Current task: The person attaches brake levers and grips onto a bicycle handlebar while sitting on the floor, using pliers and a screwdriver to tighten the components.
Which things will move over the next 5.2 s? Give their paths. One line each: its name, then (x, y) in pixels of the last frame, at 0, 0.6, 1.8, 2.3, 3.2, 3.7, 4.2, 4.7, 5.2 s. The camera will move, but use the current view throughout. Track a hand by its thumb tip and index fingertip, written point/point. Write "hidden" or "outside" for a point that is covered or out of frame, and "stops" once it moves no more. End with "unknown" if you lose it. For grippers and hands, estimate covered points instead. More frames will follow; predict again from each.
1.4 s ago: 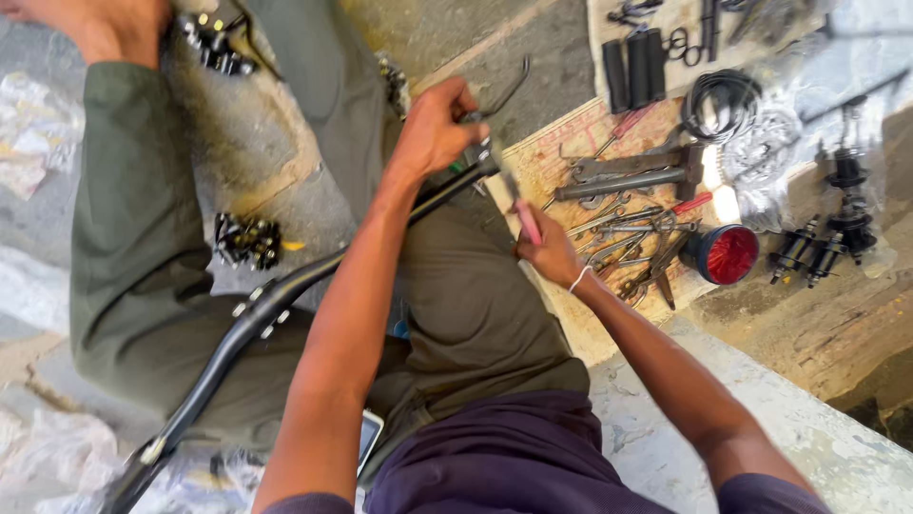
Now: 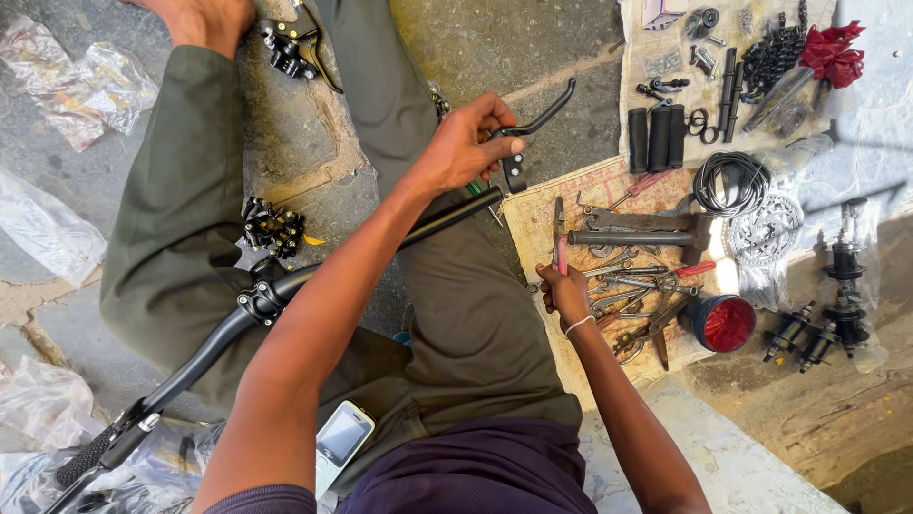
black bicycle handlebar with stem: (262, 301) (261, 298) (256, 300) (247, 296) (252, 300) (260, 305) (258, 271) (251, 260) (265, 272)
black brake lever: (511, 144) (495, 148) (492, 151) (492, 146) (485, 149) (484, 150) (496, 133) (485, 141) (565, 285)
red-handled pliers: (559, 243) (597, 204) (565, 250) (528, 236) (541, 227) (553, 211) (530, 219) stops
left hand: (520, 146)/(509, 128) (495, 152)/(491, 132) (486, 155)/(486, 139) (493, 154)/(493, 136) (479, 155)/(478, 136) (484, 158)/(478, 131) (278, 322)/(285, 314) (262, 278)/(247, 264) (285, 279)/(284, 228)
right hand: (540, 266)/(546, 274) (572, 233)/(573, 238) (591, 245)/(579, 261) (522, 284)/(530, 285) (545, 264)/(563, 268) (528, 254)/(555, 265) (532, 203)/(551, 141) (509, 197)/(465, 138) (571, 343)/(523, 279)

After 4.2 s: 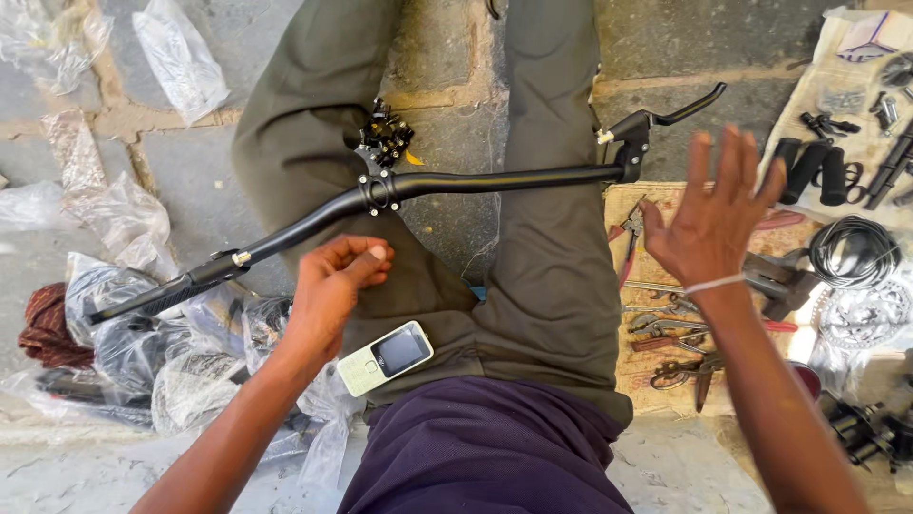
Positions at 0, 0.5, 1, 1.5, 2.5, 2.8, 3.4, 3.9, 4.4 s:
black bicycle handlebar with stem: (378, 191) (377, 178) (412, 191) (469, 230) (403, 229) (446, 211) (428, 210) (424, 211) (435, 194)
black brake lever: (639, 127) (626, 132) (681, 295) (638, 300) (582, 166) stops
black rubber grip: (782, 166) (782, 166) (782, 166) (782, 166) (758, 152) (749, 220) (713, 246) (691, 239) (681, 221)
left hand: (385, 245)/(387, 240) (378, 199)/(360, 182) (423, 204)/(426, 156) (487, 244)/(483, 206) (420, 239)/(413, 249) (471, 233)/(456, 202) (535, 229)/(496, 212) (535, 230)/(494, 213) (439, 209)/(420, 217)
right hand: (647, 208)/(699, 151) (629, 195)/(606, 123) (665, 352)/(628, 277) (614, 347)/(589, 272) (737, 167)/(765, 161) (726, 233)/(739, 215) (690, 253)/(683, 229) (652, 250)/(665, 231) (645, 235)/(659, 216)

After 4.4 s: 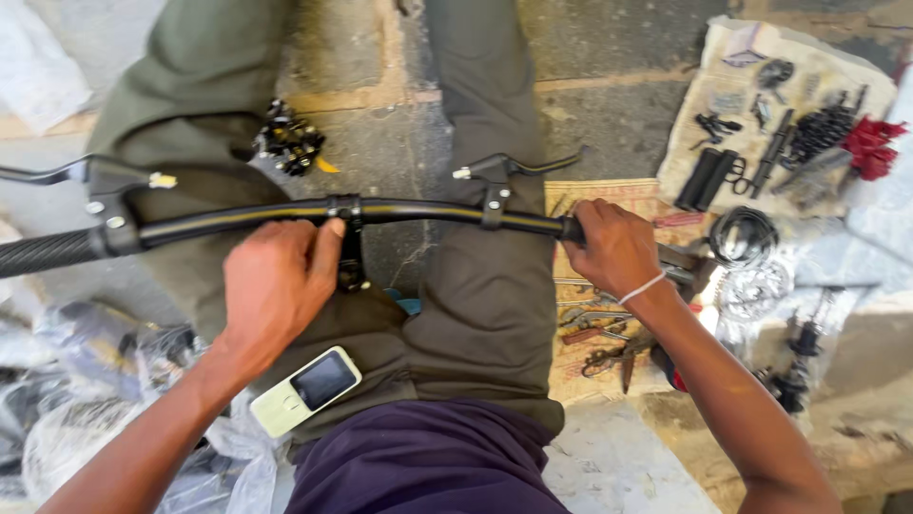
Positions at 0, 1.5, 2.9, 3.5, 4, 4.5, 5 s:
black bicycle handlebar with stem: (342, 213) (301, 323) (248, 480) (296, 341) (315, 294) (325, 357) (334, 282)
black brake lever: (498, 171) (498, 171) (498, 171) (498, 171) (498, 171) (561, 248) (566, 206)
black rubber grip: (596, 231) (666, 340) (638, 384) (612, 314) (606, 290) hidden hidden
left hand: (350, 227)/(329, 236) (329, 332)/(334, 308) (325, 501)/(296, 389) (327, 329)/(325, 329) (348, 297)/(342, 276) (359, 395)/(353, 307) (365, 303)/(356, 262)
right hand: (565, 244)/(577, 225) (625, 380)/(625, 340) (603, 422)/(596, 391) (599, 315)/(605, 286) (564, 304)/(595, 271) (534, 326)/(506, 257) (547, 306)/(555, 172)

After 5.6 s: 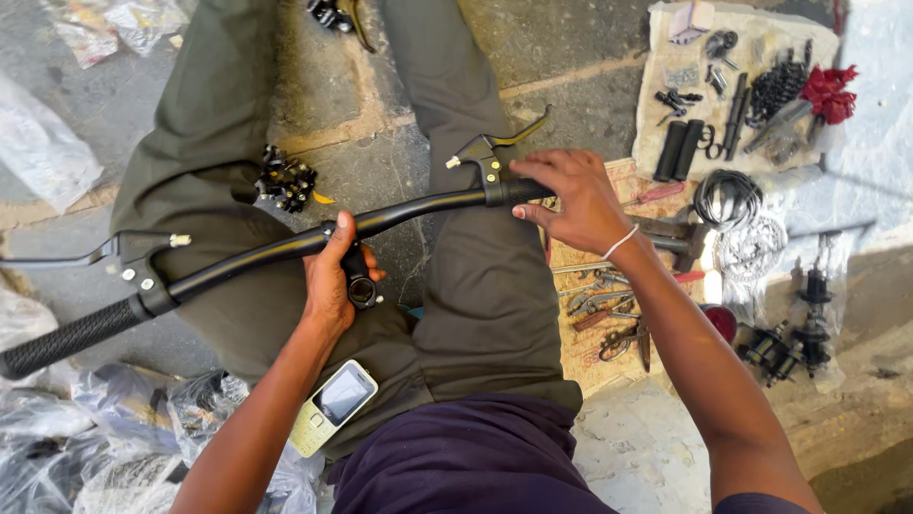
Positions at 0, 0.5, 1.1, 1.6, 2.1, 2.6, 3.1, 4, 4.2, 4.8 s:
black bicycle handlebar with stem: (337, 233) (336, 221) (343, 226) (330, 228) (364, 210) (308, 210) (320, 207) (328, 216) (328, 215) (348, 210)
black rubber grip: (539, 187) (556, 162) stops
metal Allen key: hidden (519, 147) (519, 147) (519, 147) (519, 147) (519, 147) (519, 147) (519, 147) (519, 147) (579, 166)
left hand: (342, 215)/(353, 231) (337, 208)/(356, 223) (338, 217)/(362, 226) (326, 220)/(347, 219) (372, 200)/(381, 192) (316, 201)/(331, 209) (330, 198)/(350, 207) (341, 208)/(353, 204) (334, 207)/(346, 201) (358, 208)/(367, 186)
right hand: (521, 207)/(526, 168) (646, 242)/(658, 247) (612, 214)/(618, 206) (689, 258)/(692, 264) (637, 253)/(642, 249) (335, 380)/(326, 350) (330, 365)/(303, 343) (463, 309)/(461, 295) (599, 245)/(598, 240) (510, 147)/(520, 132)

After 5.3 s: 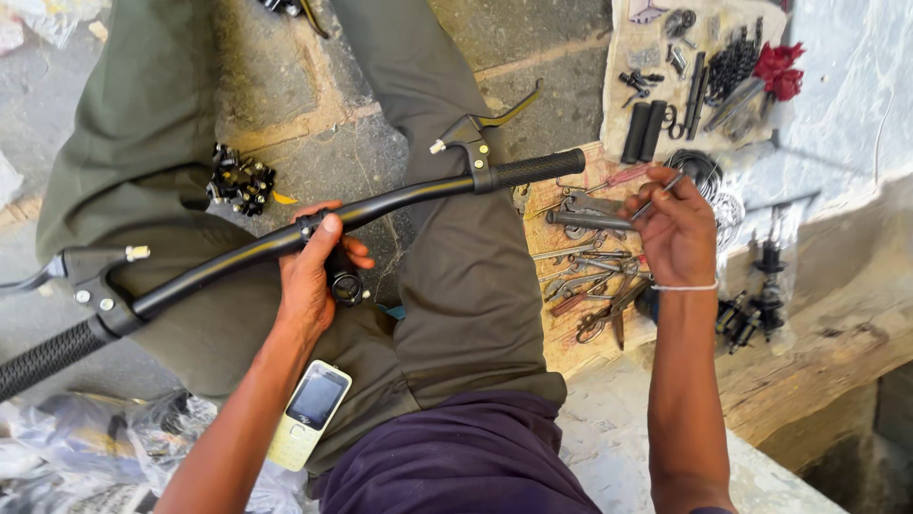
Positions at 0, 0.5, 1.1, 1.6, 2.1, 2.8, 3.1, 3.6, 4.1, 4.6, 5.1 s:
metal Allen key: (655, 197) (476, 224) (441, 175) (442, 166) (442, 133) (448, 174) (449, 213) (452, 201) (455, 190) (457, 180) (438, 118)
left hand: (334, 219)/(334, 202) (327, 229)/(324, 188) (336, 229)/(337, 203) (334, 230)/(335, 206) (335, 225)/(334, 206) (333, 227)/(327, 209) (333, 228)/(329, 210) (343, 234)/(338, 216) (348, 238)/(343, 220) (341, 234)/(334, 218) (331, 214)/(328, 200)
right hand: (658, 183)/(653, 171) (497, 219)/(488, 207) (488, 167)/(480, 156) (492, 173)/(485, 158) (458, 157)/(445, 115) (488, 170)/(497, 164) (490, 226)/(482, 161) (442, 203)/(493, 177) (483, 186)/(452, 148) (494, 179)/(510, 164) (493, 113)/(487, 104)

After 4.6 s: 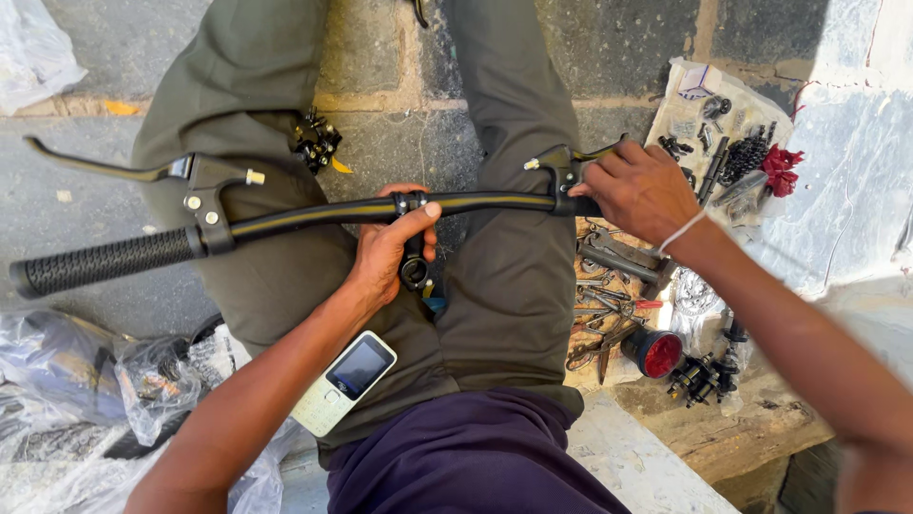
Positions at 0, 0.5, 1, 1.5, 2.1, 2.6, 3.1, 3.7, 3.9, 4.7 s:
black bicycle handlebar with stem: (409, 206) (407, 188) (390, 184) (415, 183) (407, 185) (403, 181) (418, 186) (416, 187) (419, 192) (428, 199)
metal Allen key: (576, 180) (610, 111) (168, 73) (141, 85) (163, 130) (221, 185) (213, 200) (209, 158) (207, 144) (218, 166)
left hand: (435, 208)/(425, 192) (433, 187)/(423, 174) (429, 192)/(428, 186) (444, 198)/(431, 174) (432, 192)/(433, 190) (433, 196)/(436, 205) (434, 199)/(435, 206) (449, 194)/(447, 200) (448, 194)/(438, 199) (455, 200)/(446, 194)
right hand: (578, 192)/(596, 182) (614, 131)/(607, 122) (179, 74)/(191, 98) (132, 81)/(158, 83) (186, 142)/(176, 127) (241, 189)/(228, 174) (216, 254)/(169, 195) (142, 183)/(145, 150) (166, 110)/(176, 85) (290, 233)/(257, 189)

